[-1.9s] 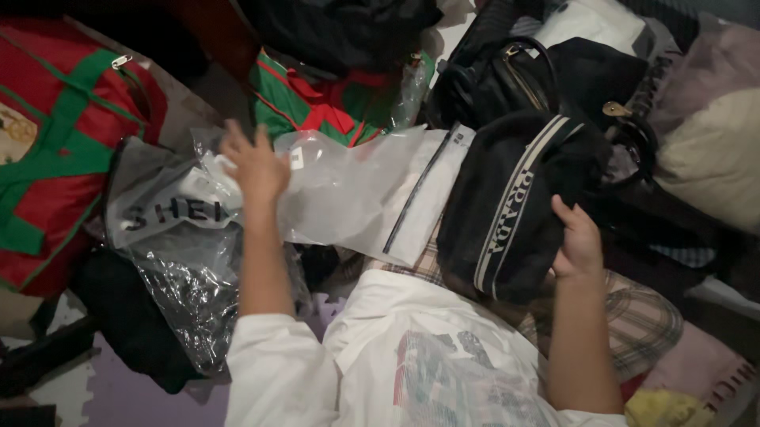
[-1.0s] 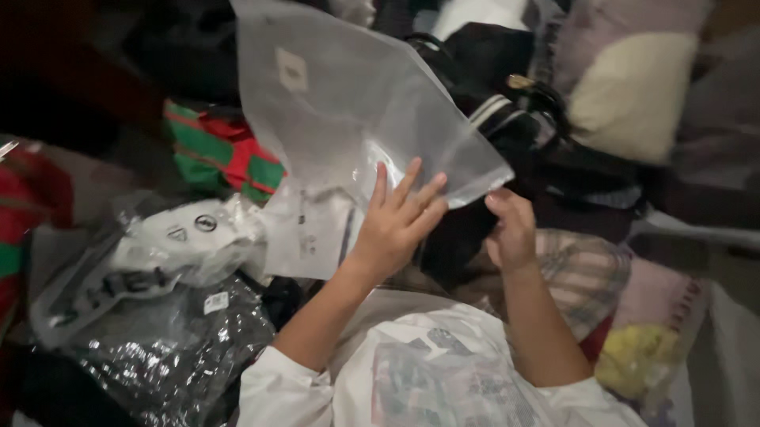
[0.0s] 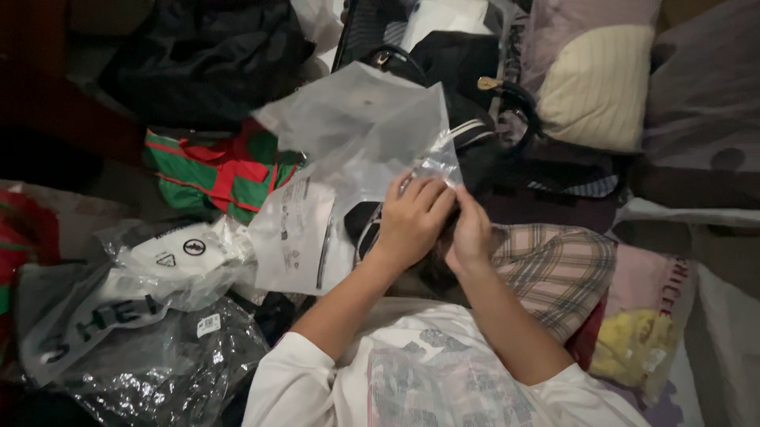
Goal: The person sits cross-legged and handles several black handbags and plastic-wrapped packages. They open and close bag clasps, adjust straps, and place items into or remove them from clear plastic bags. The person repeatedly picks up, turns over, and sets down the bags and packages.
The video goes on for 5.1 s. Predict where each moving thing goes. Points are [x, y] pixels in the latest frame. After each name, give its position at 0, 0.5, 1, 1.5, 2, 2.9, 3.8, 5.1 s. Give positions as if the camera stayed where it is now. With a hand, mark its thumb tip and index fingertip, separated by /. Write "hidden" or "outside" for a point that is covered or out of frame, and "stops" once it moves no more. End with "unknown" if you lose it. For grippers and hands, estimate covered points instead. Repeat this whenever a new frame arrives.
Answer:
black pouch with lettered stripe: [422, 219] [440, 213] [450, 217] [452, 225] [446, 231] [446, 231] [446, 231] hidden
frosted clear plastic bag: [368, 130] [400, 153] [403, 158] [407, 168] [229, 121] [315, 150] [282, 149] [322, 155]
black handbag with round handles: [461, 71] [461, 71] [461, 71] [461, 71] [461, 71] [451, 36] [302, 165] [393, 154]
left hand: [449, 209]/[450, 192] [364, 208]/[364, 197] [378, 236]/[379, 214] [381, 224]/[392, 205] [293, 184]/[269, 119] [355, 211]/[360, 160] [410, 255]/[418, 231] [394, 250]/[399, 225]
right hand: [463, 189]/[447, 183] [487, 173]/[474, 168] [495, 168]/[484, 164] [494, 180]/[479, 177] [479, 172]/[477, 177] [474, 107]/[485, 109] [398, 145]/[395, 135] [474, 154]/[476, 141]

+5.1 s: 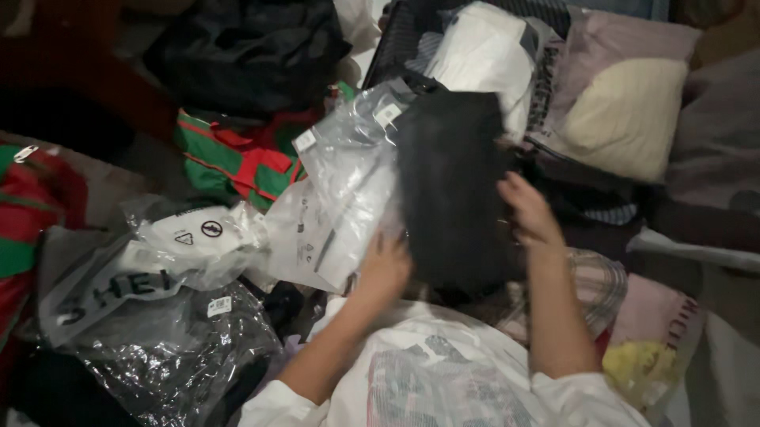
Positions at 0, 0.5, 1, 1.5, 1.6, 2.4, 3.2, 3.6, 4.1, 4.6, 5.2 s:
frosted clear plastic bag: [354, 166] [384, 147] [362, 138] [344, 146] [344, 146] [344, 146] [344, 146] [344, 146] [344, 146] [324, 162] [376, 94]
black handbag with round handles: [454, 190] [484, 245] [466, 257] [443, 253] [437, 256] [428, 257] [437, 266] [436, 258] [423, 260] [450, 252] [427, 229]
left hand: [409, 267]/[417, 243] [388, 211]/[403, 151] [402, 206]/[436, 155] [390, 187]/[409, 159] [390, 187]/[405, 162] [417, 191]/[418, 177] [428, 228]/[428, 196] [417, 196]/[421, 173] [357, 198]/[369, 182] [318, 191]/[345, 156] [352, 120]/[397, 83]
right hand: [500, 183]/[503, 170] [542, 247]/[550, 222] [488, 243]/[493, 219] [452, 230]/[460, 205] [448, 228]/[456, 202] [454, 262]/[457, 249] [440, 241]/[483, 191] [461, 244]/[512, 202] [478, 270]/[480, 227] [517, 266]/[511, 216] [510, 239]/[495, 190]

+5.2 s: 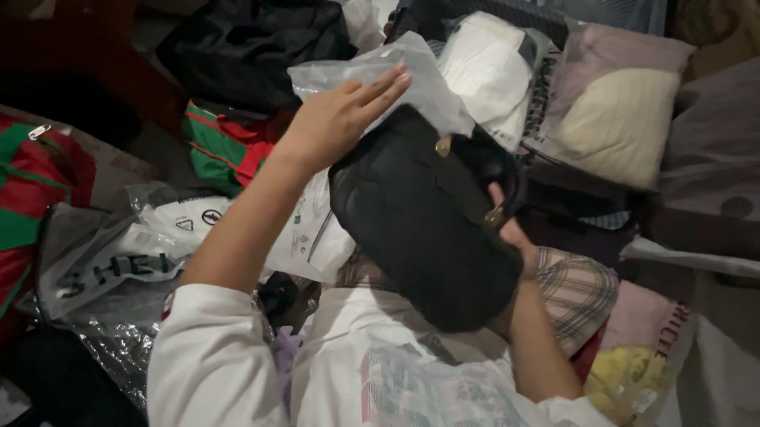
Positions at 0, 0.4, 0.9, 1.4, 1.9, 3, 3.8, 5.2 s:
frosted clear plastic bag: [386, 81] [394, 54] [393, 78] [404, 87] [389, 75] [376, 100] [466, 226] [510, 225]
black handbag with round handles: [427, 219] [461, 173] [450, 172] [456, 182] [451, 185] [580, 264] [449, 159] [459, 156]
left hand: [359, 111]/[405, 76] [350, 121]/[394, 75] [365, 133]/[398, 106] [381, 165]/[409, 140] [401, 174]/[414, 147] [437, 171]/[444, 156] [385, 147]/[397, 147] [410, 173]/[417, 168]
right hand: [507, 236]/[494, 189] [545, 194]/[538, 157] [517, 194]/[544, 161] [506, 206]/[547, 165] [478, 228]/[489, 207] [686, 295]/[691, 273] [502, 201]/[515, 181] [459, 217]/[471, 213]

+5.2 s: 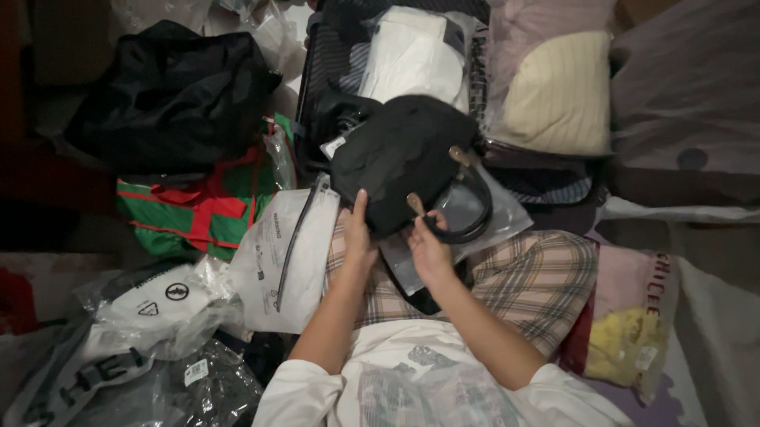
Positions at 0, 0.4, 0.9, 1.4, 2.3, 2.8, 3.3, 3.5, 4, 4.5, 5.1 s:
frosted clear plastic bag: [463, 225] [434, 231] [369, 167] [348, 200] [334, 139] [274, 153] [263, 187] [297, 192] [309, 219] [317, 227] [329, 211]
black handbag with round handles: [401, 164] [391, 158] [389, 223] [382, 215] [358, 183] [387, 188] [415, 108] [383, 106] [365, 150] [363, 168] [358, 174]
left hand: [356, 195]/[364, 186] [352, 205]/[341, 183] [310, 272]/[303, 229] [305, 271]/[292, 220] [271, 216]/[255, 184] [246, 239]/[234, 186] [232, 198]/[234, 167] [254, 186]/[261, 165] [270, 202]/[278, 185] [248, 221]/[273, 197] [252, 218]/[268, 198]
right hand: [419, 223]/[430, 215] [537, 233]/[473, 204] [484, 214]/[456, 158] [479, 196]/[450, 153] [445, 180]/[438, 154] [477, 186]/[472, 158] [496, 158]/[464, 141] [464, 150]/[441, 143] [427, 166]/[421, 152] [432, 192]/[409, 187] [416, 200]/[395, 194]

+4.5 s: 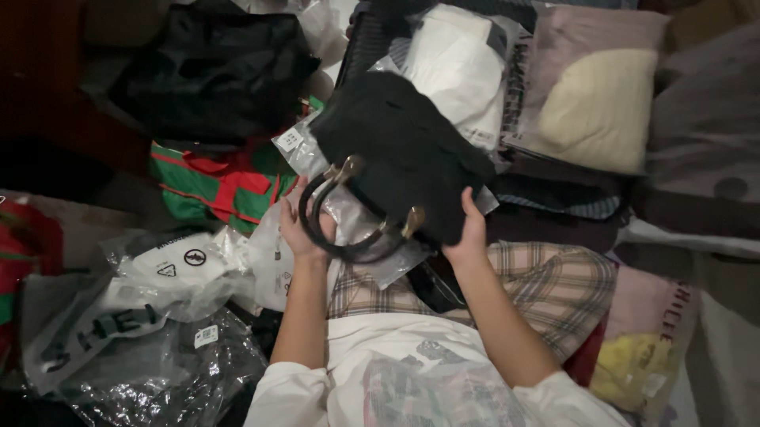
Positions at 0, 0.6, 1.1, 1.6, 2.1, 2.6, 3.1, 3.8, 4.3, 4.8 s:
frosted clear plastic bag: [362, 208] [371, 192] [362, 193] [363, 189] [369, 163] [428, 150] stops
black handbag with round handles: [401, 157] [395, 163] [394, 163] [393, 161] [396, 154] [354, 147] [458, 136] [602, 174] [622, 183] [591, 222]
left hand: [283, 196]/[308, 175] [286, 194]/[304, 176] [286, 193]/[303, 178] [322, 189]/[318, 189] [395, 180]/[339, 168] [427, 222]/[393, 186] [433, 245]/[435, 229] [495, 263]/[517, 207] [519, 269]/[543, 210] [482, 187]/[465, 145]
right hand: [469, 189]/[445, 181] [449, 196]/[429, 187] [436, 198]/[417, 191] [421, 203]/[423, 189] [414, 208]/[436, 191] [400, 225]/[403, 191] [511, 182]/[472, 167] [598, 228]/[555, 181] [621, 231]/[591, 188] [632, 231]/[603, 181]

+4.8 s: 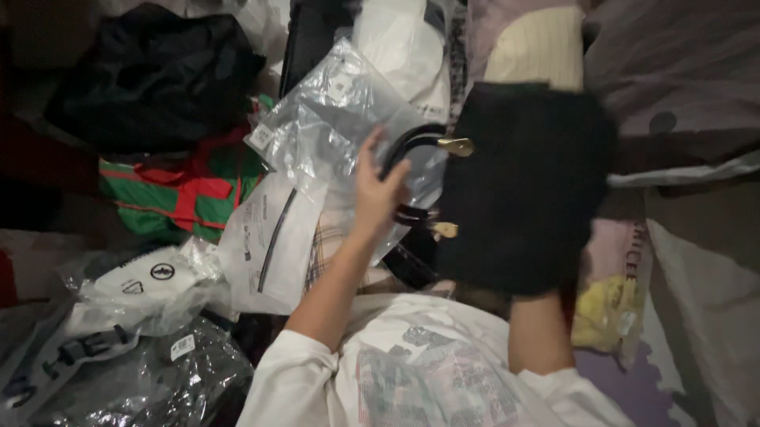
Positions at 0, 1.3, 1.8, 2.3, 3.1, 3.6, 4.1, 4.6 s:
frosted clear plastic bag: [344, 136] [344, 136] [344, 136] [344, 136] [344, 136] [344, 136] [349, 136] [240, 109]
black handbag with round handles: [522, 187] [482, 187] [482, 197] [495, 200] [500, 210] [502, 200] [504, 196] [466, 177]
left hand: [417, 168]/[396, 129] [400, 135]/[412, 129] [441, 143]/[453, 135] [451, 156]/[440, 118] [484, 154]/[472, 116] [506, 154]/[507, 125] [403, 235]/[406, 214] [327, 175]/[326, 158]
right hand: [560, 191]/[530, 148] [543, 168]/[535, 143] [423, 228]/[453, 144] [517, 207]/[554, 150] [498, 219]/[517, 165] [452, 208]/[511, 128] [489, 173]/[501, 142] [484, 201]/[488, 199]

